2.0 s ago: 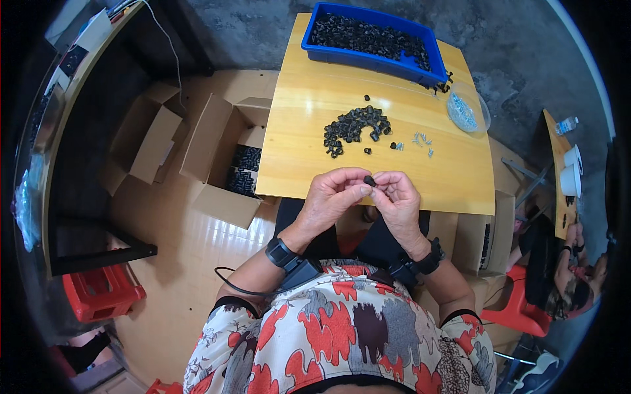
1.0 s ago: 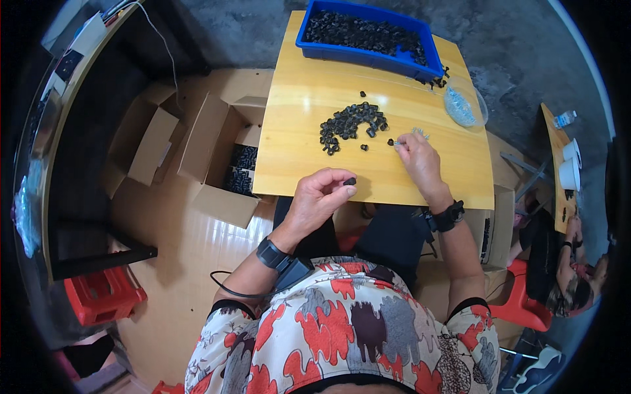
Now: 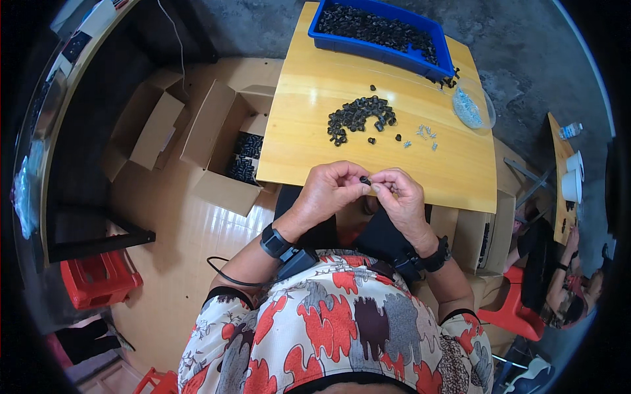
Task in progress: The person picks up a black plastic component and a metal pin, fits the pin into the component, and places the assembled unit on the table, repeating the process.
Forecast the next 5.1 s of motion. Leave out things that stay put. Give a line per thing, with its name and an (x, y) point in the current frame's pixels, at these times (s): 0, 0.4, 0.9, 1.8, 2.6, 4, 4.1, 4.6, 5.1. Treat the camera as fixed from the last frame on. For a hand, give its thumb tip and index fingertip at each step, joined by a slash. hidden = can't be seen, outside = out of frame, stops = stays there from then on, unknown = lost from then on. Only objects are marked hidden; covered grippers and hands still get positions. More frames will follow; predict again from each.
small metal pin: (371, 182) (371, 181) hidden hidden (349, 178) hidden hidden hidden hidden
black plastic plug: (372, 141) (372, 141) (372, 141) (372, 141) (372, 150) (359, 177) (359, 176) (357, 174) (356, 171)
left hand: (365, 190)/(366, 180) (362, 189)/(361, 181) (365, 193)/(364, 185) (362, 192)/(362, 185) (353, 186)/(354, 178) (356, 183)/(361, 181) (356, 182)/(362, 180) (356, 182)/(364, 181) (352, 172)/(361, 174)
right hand: (376, 184)/(375, 179) (380, 182)/(377, 176) (370, 187)/(368, 180) (370, 187)/(370, 179) (378, 152)/(378, 146) (366, 179)/(365, 172) (365, 178)/(364, 172) (365, 176)/(361, 170) (359, 194)/(362, 163)

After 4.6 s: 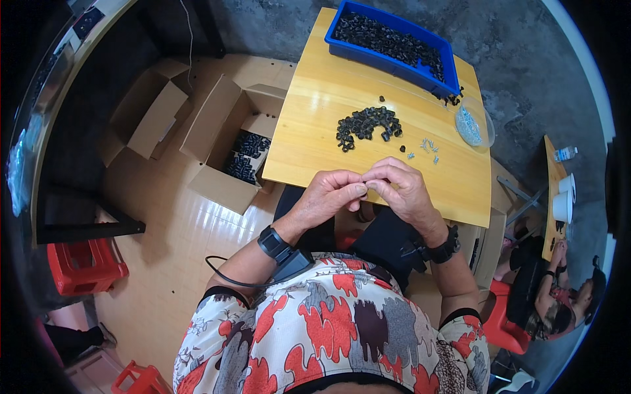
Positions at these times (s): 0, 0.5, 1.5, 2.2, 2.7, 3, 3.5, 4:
black plastic cap: (364, 185) (363, 188) (376, 193) (376, 192) (377, 195) stops
black plastic plug: (366, 179) (364, 177) (379, 184) (381, 185) (378, 190) (379, 191) (380, 192) (380, 196)
left hand: (362, 187)/(369, 187) (359, 178)/(367, 181) (372, 184)/(379, 189) (368, 185)/(376, 194) (373, 197)/(377, 202) (375, 196)/(379, 200) (375, 196)/(379, 204) (374, 204)/(381, 208)
right hand: (372, 183)/(369, 177) (365, 199)/(371, 170) (368, 198)/(381, 178) (371, 199)/(383, 179) (371, 204)/(383, 186) (370, 209)/(381, 184) (367, 214)/(384, 191) (383, 202)/(384, 194)

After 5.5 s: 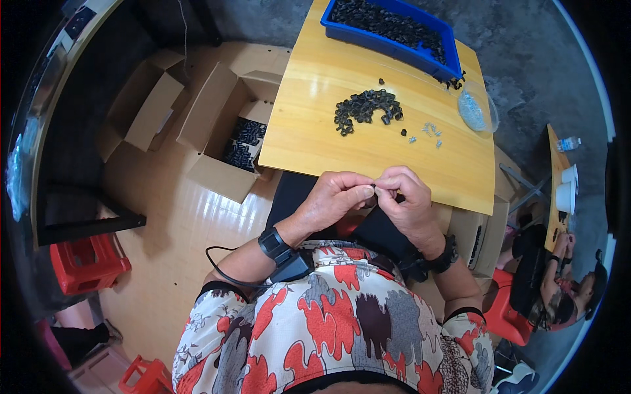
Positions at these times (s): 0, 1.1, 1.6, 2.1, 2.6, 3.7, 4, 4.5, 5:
black plastic cap: (374, 187) (380, 175) (381, 177) (383, 181) (362, 176) hidden hidden hidden hidden
black plastic plug: hidden (382, 169) (382, 170) (384, 177) (365, 172) hidden hidden hidden hidden
black plastic cap: hidden hidden hidden hidden hidden (387, 121) (380, 131) (371, 162) (365, 164)
left hand: (371, 191)/(378, 189) (375, 169)/(383, 176) (378, 173)/(384, 181) (380, 187)/(382, 196) (359, 182)/(362, 188) (249, 124)/(250, 122) (346, 157)/(349, 150) (369, 167)/(370, 164) (364, 168)/(363, 160)
right hand: (379, 187)/(381, 184) (374, 190)/(393, 170) (377, 186)/(395, 175) (378, 191)/(398, 183) (364, 190)/(368, 170) (386, 126)/(390, 119) (384, 135)/(385, 129) (383, 170)/(384, 167) (438, 148)/(442, 144)

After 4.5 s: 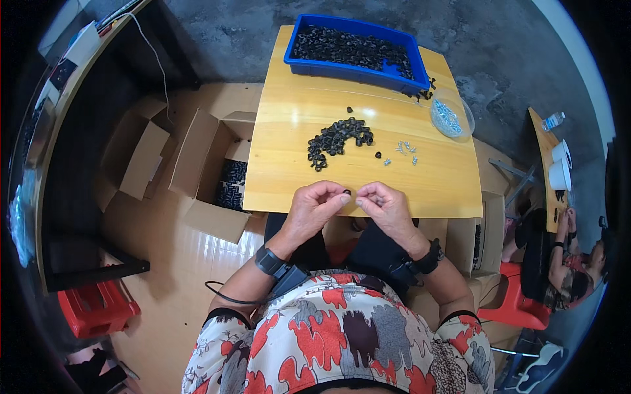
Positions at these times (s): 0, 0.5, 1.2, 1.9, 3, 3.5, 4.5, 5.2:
small metal pin: hidden hidden hidden (394, 146) (346, 194) (342, 194) hidden hidden
black plastic plug: (378, 155) (378, 155) (378, 155) (378, 155) (378, 155) (378, 155) (347, 192) (345, 191)
right hand: (361, 198)/(361, 194) (415, 164)/(418, 159) (399, 151)/(400, 145) (399, 151)/(396, 146) (352, 198)/(349, 190) (394, 159)/(395, 154) (354, 194)/(348, 187) (346, 192)/(343, 184)

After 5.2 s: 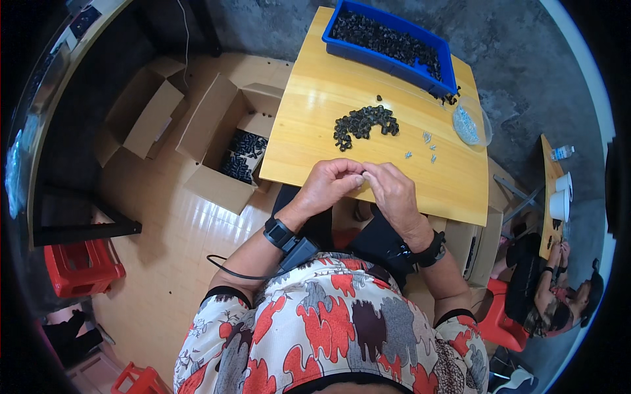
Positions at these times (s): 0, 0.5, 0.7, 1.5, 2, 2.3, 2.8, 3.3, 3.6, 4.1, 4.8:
black plastic cap: (362, 174) (359, 180) (362, 182) (378, 188) (357, 176) hidden hidden hidden hidden hidden hidden
black plastic plug: (368, 174) (366, 174) (365, 173) (380, 183) (359, 172) hidden hidden hidden hidden hidden hidden
black plastic cap: hidden hidden hidden hidden hidden hidden (398, 130) (377, 182) (370, 186) (366, 184) (365, 183)
left hand: (359, 179)/(363, 173) (358, 172)/(362, 170) (361, 174)/(365, 174) (376, 193)/(380, 193) (355, 181)/(359, 180) (241, 138)/(239, 134) (282, 137)/(281, 126) (374, 181)/(379, 178) (366, 186)/(371, 185) (363, 185)/(367, 182) (360, 186)/(365, 181)
right hand: (368, 176)/(367, 167) (355, 188)/(363, 162) (360, 190)/(369, 160) (374, 192)/(383, 177) (365, 193)/(370, 173) (396, 165)/(399, 157) (398, 136)/(404, 132) (381, 186)/(382, 179) (407, 169)/(408, 164) (446, 167)/(446, 165) (434, 153)/(435, 151)

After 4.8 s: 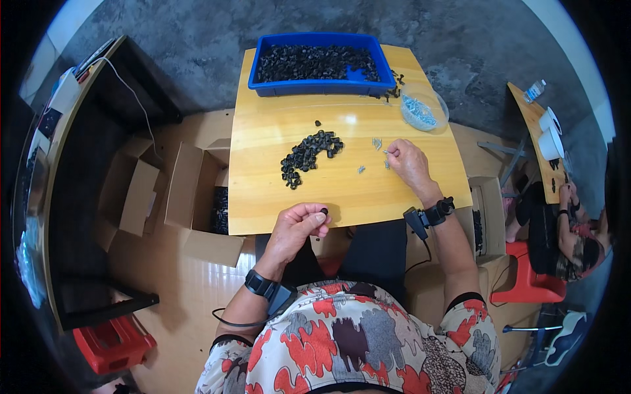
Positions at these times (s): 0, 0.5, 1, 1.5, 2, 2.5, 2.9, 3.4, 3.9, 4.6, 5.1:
black plastic cap: (324, 211) (325, 209) (325, 207) (334, 206) (342, 206) (341, 206) (341, 204) hidden hidden hidden hidden
small metal pin: hidden hidden (381, 141) (359, 176) (353, 187) (346, 201) (344, 199) (343, 203) (345, 202) (347, 199) (350, 205)
right hand: (392, 154)/(393, 151) (399, 152)/(398, 148) (384, 145)/(388, 144) (360, 179)/(357, 175) (353, 205)/(345, 201) (352, 202)/(342, 194) (350, 200)/(342, 193) (348, 204)/(337, 198) (346, 206)/(338, 188) (354, 196)/(352, 193) (378, 173)/(376, 168)

